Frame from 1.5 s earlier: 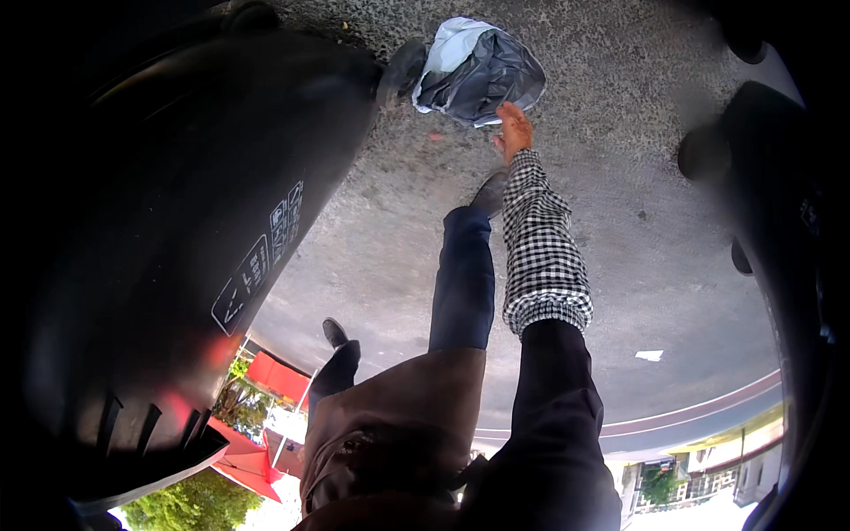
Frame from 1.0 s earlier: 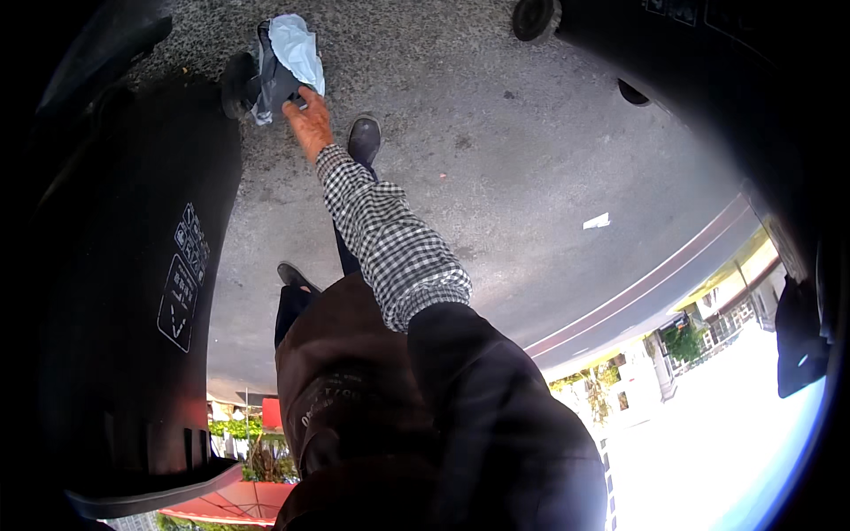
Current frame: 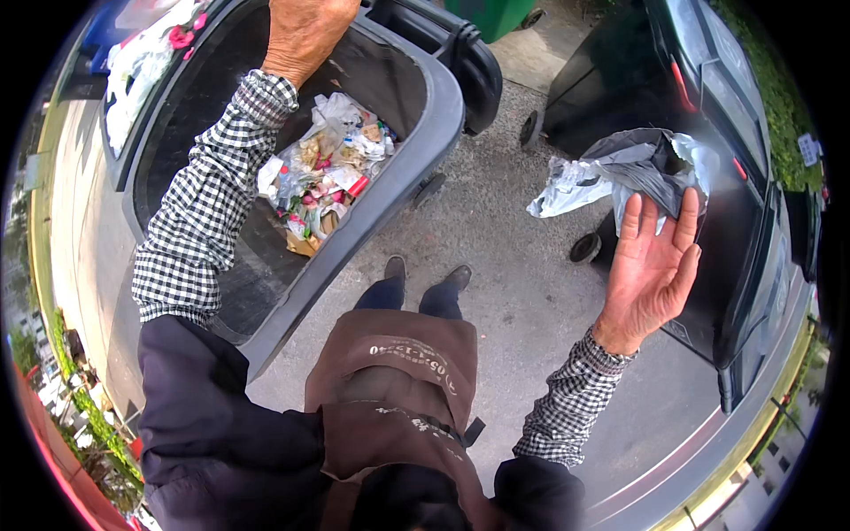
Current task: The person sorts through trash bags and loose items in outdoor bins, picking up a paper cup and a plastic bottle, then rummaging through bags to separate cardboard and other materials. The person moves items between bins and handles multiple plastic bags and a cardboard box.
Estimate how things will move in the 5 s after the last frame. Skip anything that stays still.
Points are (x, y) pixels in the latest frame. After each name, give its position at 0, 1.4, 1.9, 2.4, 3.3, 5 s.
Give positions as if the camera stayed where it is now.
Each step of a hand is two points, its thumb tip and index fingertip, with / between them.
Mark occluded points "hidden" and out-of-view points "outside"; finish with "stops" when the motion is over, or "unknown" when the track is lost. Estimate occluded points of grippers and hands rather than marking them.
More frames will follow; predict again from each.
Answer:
round white bun-like item: hidden (563, 306) (485, 285) (597, 378) (751, 281) hidden
small clear plastic wrapper: (564, 434) (564, 434) (564, 434) (564, 434) (564, 434) (552, 420)
left hand: outside (560, 308)/(585, 282) (489, 286)/(495, 270) (596, 378)/(608, 366) (757, 290)/(760, 268) unknown
right hand: (700, 252)/(686, 188) (447, 385)/(452, 380) (503, 432)/(505, 427) (512, 436)/(512, 431) (513, 436)/(510, 434) (533, 409)/(533, 408)

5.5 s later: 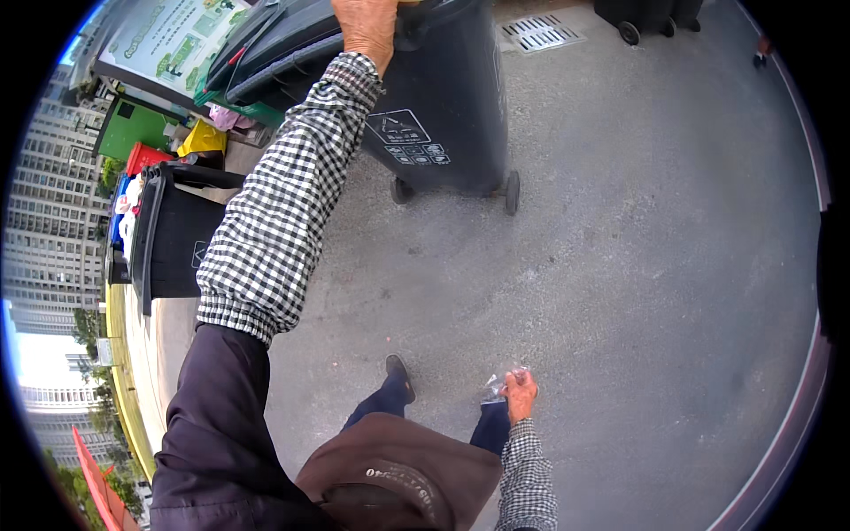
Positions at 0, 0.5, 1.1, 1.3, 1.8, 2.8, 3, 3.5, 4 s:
round white bun-like item: hidden (403, 359) (305, 317) (283, 277) (225, 251) (140, 195) (100, 168) (223, 79) hidden
small clear plastic wrapper: (502, 385) (522, 470) (325, 227) (205, 137) hidden hidden hidden hidden hidden
green bin lid: (212, 88) (212, 88) (212, 88) (212, 88) (212, 88) (231, 60) (202, 52) (202, 60) (216, 60)
left hand: outside (355, 362)/(356, 346) (253, 308)/(255, 306) (224, 264)/(221, 263) (176, 229)/(176, 232) (128, 168)/(117, 178) (103, 136)/(91, 149) (239, 113)/(239, 115) (244, 109)/(243, 112)
right hand: (508, 374)/(510, 373) (538, 450)/(542, 446) (346, 213)/(350, 211) (199, 134)/(198, 133) (164, 206)/(160, 201) (242, 56)/(250, 58) (220, 29)/(223, 31) (223, 37)/(225, 41) (217, 69)/(221, 73)

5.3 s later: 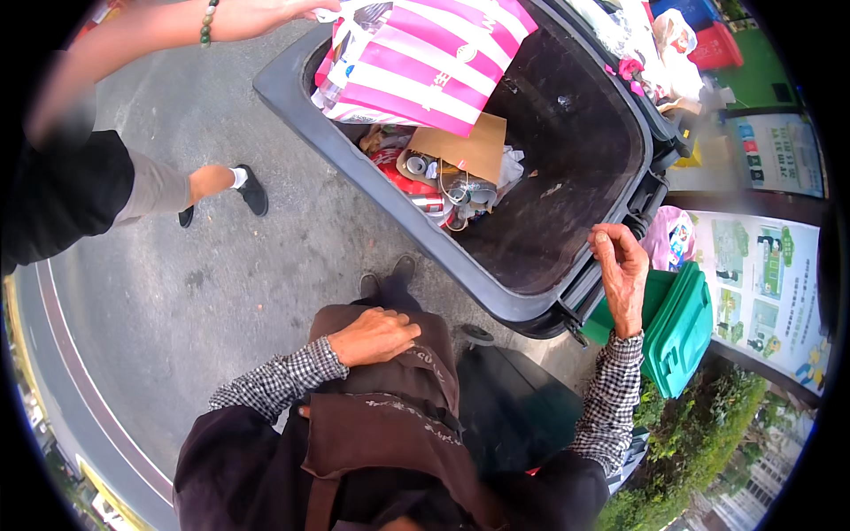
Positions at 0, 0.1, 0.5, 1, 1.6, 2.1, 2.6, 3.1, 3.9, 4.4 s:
pink and white striped bag: (425, 60) (425, 60) (425, 60) (425, 60) (425, 60) (425, 60) (442, 65) (414, 88) (508, 79) (591, 187)
left hand: (410, 344)/(408, 335) (403, 337)/(402, 329) (409, 316)/(410, 303) (398, 310)/(396, 297) (286, 249)/(287, 237) (267, 169)/(272, 160) (266, 159)/(274, 150) (260, 193)/(270, 184) (435, 145)/(464, 111) (452, 211)/(472, 175)
right hand: (599, 235)/(594, 232) (585, 214)/(581, 208) (534, 192)/(530, 166) (513, 168)/(510, 133) (436, 122)/(442, 108) (520, 160)/(529, 152) (389, 95)/(392, 84) (378, 121)/(388, 121) (516, 157)/(509, 164) (494, 201)/(499, 196)

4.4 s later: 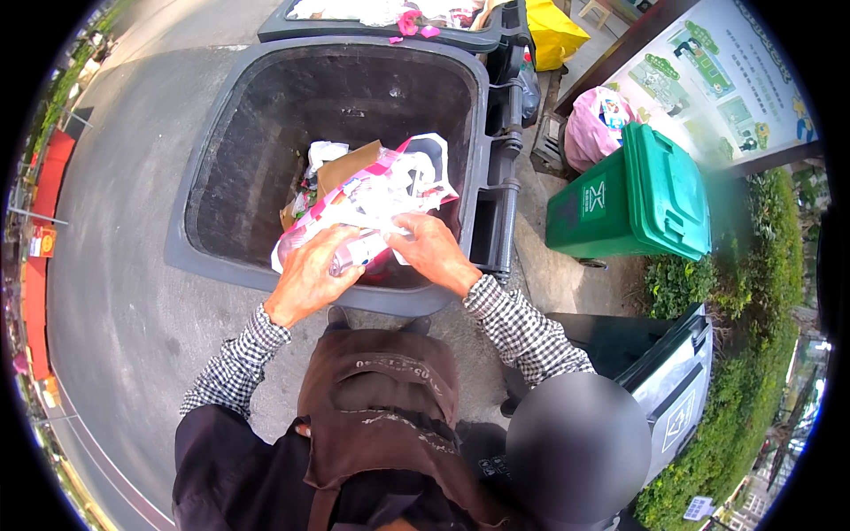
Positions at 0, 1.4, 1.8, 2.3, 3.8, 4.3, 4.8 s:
pink and white striped bag: (369, 206) (347, 194) (344, 182) (370, 175) (358, 160) (370, 209) (383, 213)
left hand: (358, 270)/(355, 231) (285, 256)/(278, 237) (283, 232)/(278, 216) (305, 211)/(300, 196) (296, 190)/(293, 176) (298, 244)/(295, 225) (340, 284)/(324, 263)
right hand: (389, 236)/(395, 226) (305, 258)/(309, 248) (303, 239)/(309, 229) (327, 208)/(337, 203) (327, 200)/(335, 194) (327, 240)/(335, 225) (365, 298)/(367, 272)

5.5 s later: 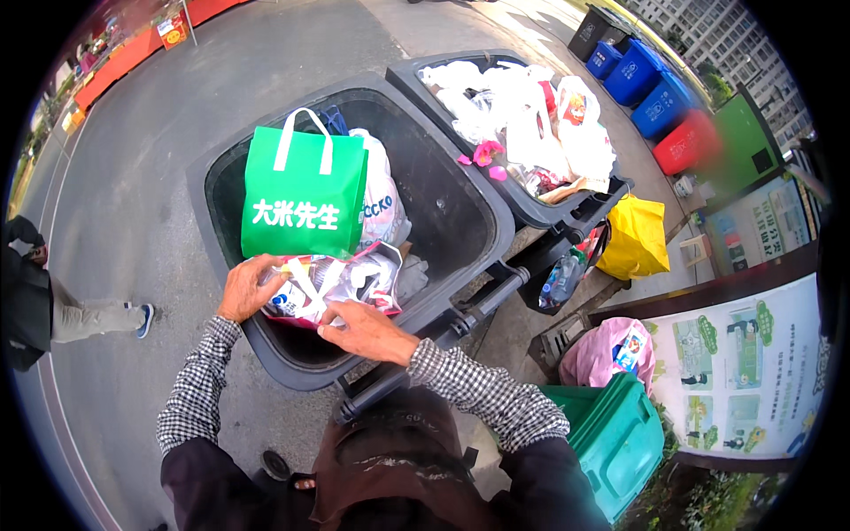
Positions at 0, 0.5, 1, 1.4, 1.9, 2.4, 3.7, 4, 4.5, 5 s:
pink and white striped bag: (335, 287) (352, 280) (359, 278) stops
small plastic bottle with white and blue label: (284, 300) (310, 279) (320, 261) (612, 203) (560, 269) hidden hidden hidden hidden hidden
black trash bag: hidden hidden hidden hidden hidden hidden (401, 188) (412, 180) (395, 150) (542, 119)
left hand: (287, 277)/(279, 265) (290, 259)/(283, 251) (261, 243)/(252, 235) (522, 226)/(521, 195) (514, 296)/(518, 271) (485, 335)/(477, 315) (419, 342)/(410, 325) (383, 351)/(376, 331) (359, 228)/(325, 195) (507, 132)/(487, 97)
right hand: (324, 335)/(329, 324) (390, 309)/(393, 294) (446, 300)/(435, 285) (502, 278)/(494, 232) (545, 278)/(544, 285) (552, 282)/(560, 282) (406, 198)/(406, 168) (411, 186)/(408, 178) (426, 118)/(416, 103) (576, 87)/(563, 83)

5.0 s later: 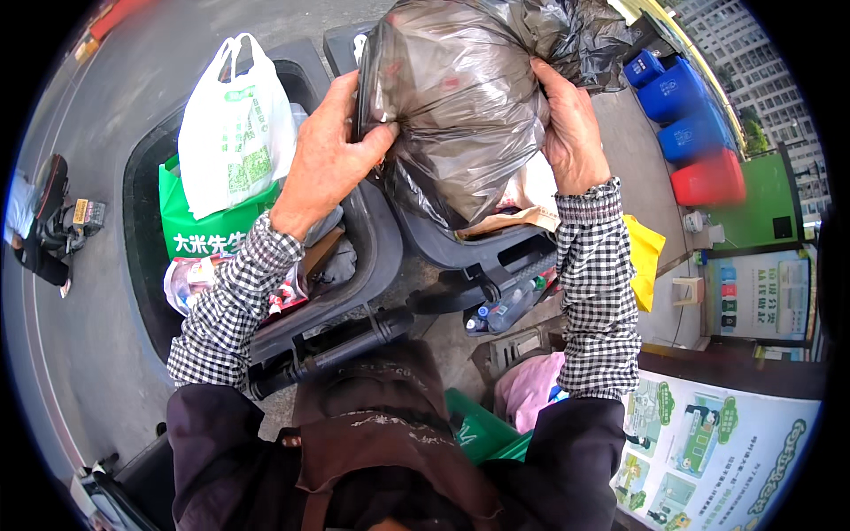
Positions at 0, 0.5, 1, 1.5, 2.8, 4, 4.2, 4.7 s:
black trash bag: (465, 106) (524, 149) (506, 144) (508, 148) (486, 157) (455, 152) stops
white plastic bag with green print: (236, 135) (236, 135) (236, 135) (236, 135) (236, 135) (245, 146) (244, 158) (245, 178)
left hand: (393, 126)/(374, 75) (473, 186)/(464, 178) (467, 221)/(452, 209) (466, 212)/(472, 188) (449, 175)/(450, 138) (225, 142)/(216, 140) (222, 204)/(214, 201) (214, 258)/(210, 251)
right hand: (534, 63)/(519, 56) (581, 182)/(625, 149) (483, 164)/(500, 114) (474, 171)/(485, 130) (486, 179)/(503, 137) (532, 214)/(544, 157) (566, 214)/(574, 166) (440, 193)/(397, 162)

